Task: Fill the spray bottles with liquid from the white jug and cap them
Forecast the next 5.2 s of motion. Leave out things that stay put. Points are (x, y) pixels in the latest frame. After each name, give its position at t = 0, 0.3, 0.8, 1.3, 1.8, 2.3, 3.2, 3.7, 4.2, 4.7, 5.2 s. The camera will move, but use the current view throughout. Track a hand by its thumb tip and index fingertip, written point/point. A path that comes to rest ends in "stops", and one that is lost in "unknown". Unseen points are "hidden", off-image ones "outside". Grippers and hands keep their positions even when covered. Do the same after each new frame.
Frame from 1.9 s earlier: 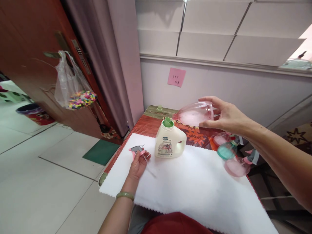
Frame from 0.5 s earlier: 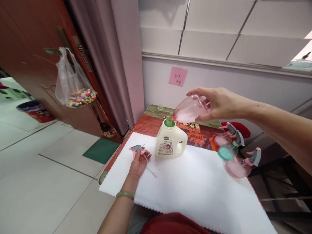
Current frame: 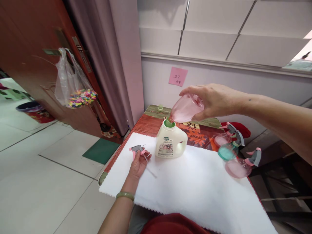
clear pink bottle: (186, 109) (185, 109) (189, 111) (202, 140) (207, 166) (214, 165) (226, 167) (230, 168) (226, 173) (221, 166) (227, 172)
pink and grey spray head: (138, 150) (138, 150) (138, 150) (133, 148) (145, 120) (188, 125) (201, 136) (209, 134) (218, 134) (207, 130) (209, 133)
left hand: (139, 150)/(143, 149) (139, 150)/(143, 149) (140, 150)/(144, 149) (135, 146)/(139, 146) (149, 118)/(156, 118) (196, 125)/(198, 126) (210, 135)/(212, 139) (219, 136)/(219, 140) (231, 142)/(228, 142) (218, 136)/(216, 136) (219, 137)/(223, 138)
right hand: (193, 117)/(179, 97) (192, 118)/(178, 97) (195, 120)/(187, 98) (213, 144)/(199, 142) (217, 177)/(209, 156) (222, 180)/(218, 156) (215, 176)/(246, 164) (214, 175)/(249, 164) (238, 165)/(214, 179) (237, 177)/(226, 159) (210, 178)/(242, 166)

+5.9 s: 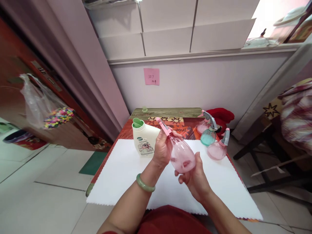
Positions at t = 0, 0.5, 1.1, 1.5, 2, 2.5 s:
clear pink bottle: (182, 156) (185, 156) (188, 157) (189, 160) (185, 156) (188, 160)
left hand: (169, 130)/(171, 129) (171, 129)/(176, 130) (174, 133)/(178, 132) (172, 135)/(180, 134) (171, 132)/(174, 132) (175, 135)/(181, 135)
right hand: (198, 152)/(178, 154) (178, 166)/(192, 150) (180, 168)/(197, 151) (201, 154)/(180, 161) (200, 158)/(191, 148) (202, 153)/(178, 162)

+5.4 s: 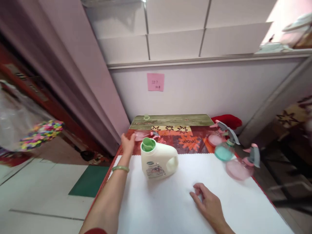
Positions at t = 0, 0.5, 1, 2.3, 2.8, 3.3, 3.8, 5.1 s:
clear pink bottle: (239, 169) (239, 169) (243, 167) (214, 205) (212, 200) (214, 201) (212, 181) (177, 145)
pink and grey spray head: (253, 155) (253, 155) (258, 153) (220, 183) (222, 191) (180, 185) (99, 176) (122, 183)
right hand: (191, 193)/(194, 189) (233, 182)/(239, 183) (233, 169)/(252, 166) outside/(210, 181) (232, 193)/(199, 198) outside/(227, 192) (211, 202)/(220, 170) (182, 159)/(180, 131)

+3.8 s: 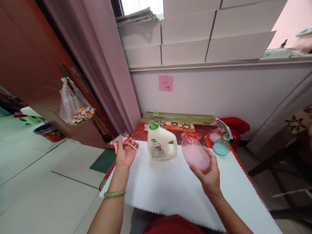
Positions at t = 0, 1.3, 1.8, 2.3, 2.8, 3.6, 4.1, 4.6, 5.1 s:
clear pink bottle: (195, 154) (171, 126) (170, 124) (171, 122) (172, 121) (173, 119) stops
pink and grey spray head: (119, 140) (132, 154) (133, 153) stops
left hand: (119, 138)/(127, 136) (135, 154)/(139, 153) (138, 155)/(140, 152) stops
right hand: (190, 164)/(204, 148) (174, 134)/(176, 116) (174, 133)/(175, 115) (177, 130)/(176, 112) (178, 129)/(177, 110) (179, 127)/(178, 108) (180, 125)/(179, 106) (181, 125)/(179, 105) (179, 125)/(176, 104)

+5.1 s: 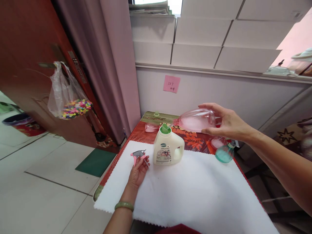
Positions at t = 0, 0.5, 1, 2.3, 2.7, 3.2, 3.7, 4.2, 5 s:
clear pink bottle: (196, 121) (194, 121) (192, 120) (184, 120) (179, 117) (174, 115) (175, 116) (185, 122) (204, 171)
pink and grey spray head: (138, 155) (138, 155) (138, 155) (138, 155) (138, 155) (139, 155) (139, 155) (138, 155) (147, 121)
left hand: (143, 158)/(144, 155) (143, 159)/(144, 155) (143, 159)/(144, 155) (143, 159)/(144, 154) (143, 159)/(144, 155) (143, 159)/(144, 155) (143, 158)/(144, 154) (143, 158)/(144, 155) (154, 119)/(161, 118)
right hand: (203, 130)/(199, 108) (201, 130)/(196, 107) (199, 129)/(193, 107) (191, 129)/(181, 107) (189, 123)/(173, 106) (183, 121)/(162, 107) (184, 122)/(164, 108) (191, 131)/(186, 109) (216, 178)/(204, 160)

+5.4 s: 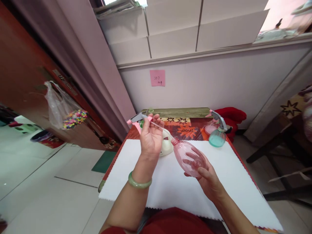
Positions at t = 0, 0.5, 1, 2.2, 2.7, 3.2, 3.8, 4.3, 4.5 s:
clear pink bottle: (190, 159) (199, 154) (206, 157) (199, 165) (188, 174) (114, 143) (140, 127) hidden hidden
pink and grey spray head: (138, 120) (170, 126) (176, 129) (186, 128) (167, 143) (118, 129) (143, 124) (157, 122) (157, 122)
left hand: (148, 117)/(152, 116) (180, 128)/(182, 127) (185, 131)/(190, 129) (186, 135)/(193, 135) unknown
right hand: (196, 167)/(193, 149) (194, 167)/(209, 146) (194, 165)/(220, 154) (211, 156)/(187, 163) (198, 154)/(173, 167) (184, 166)/(187, 168) (182, 167)/(185, 168) (198, 155)/(203, 154) (214, 141)/(233, 140)

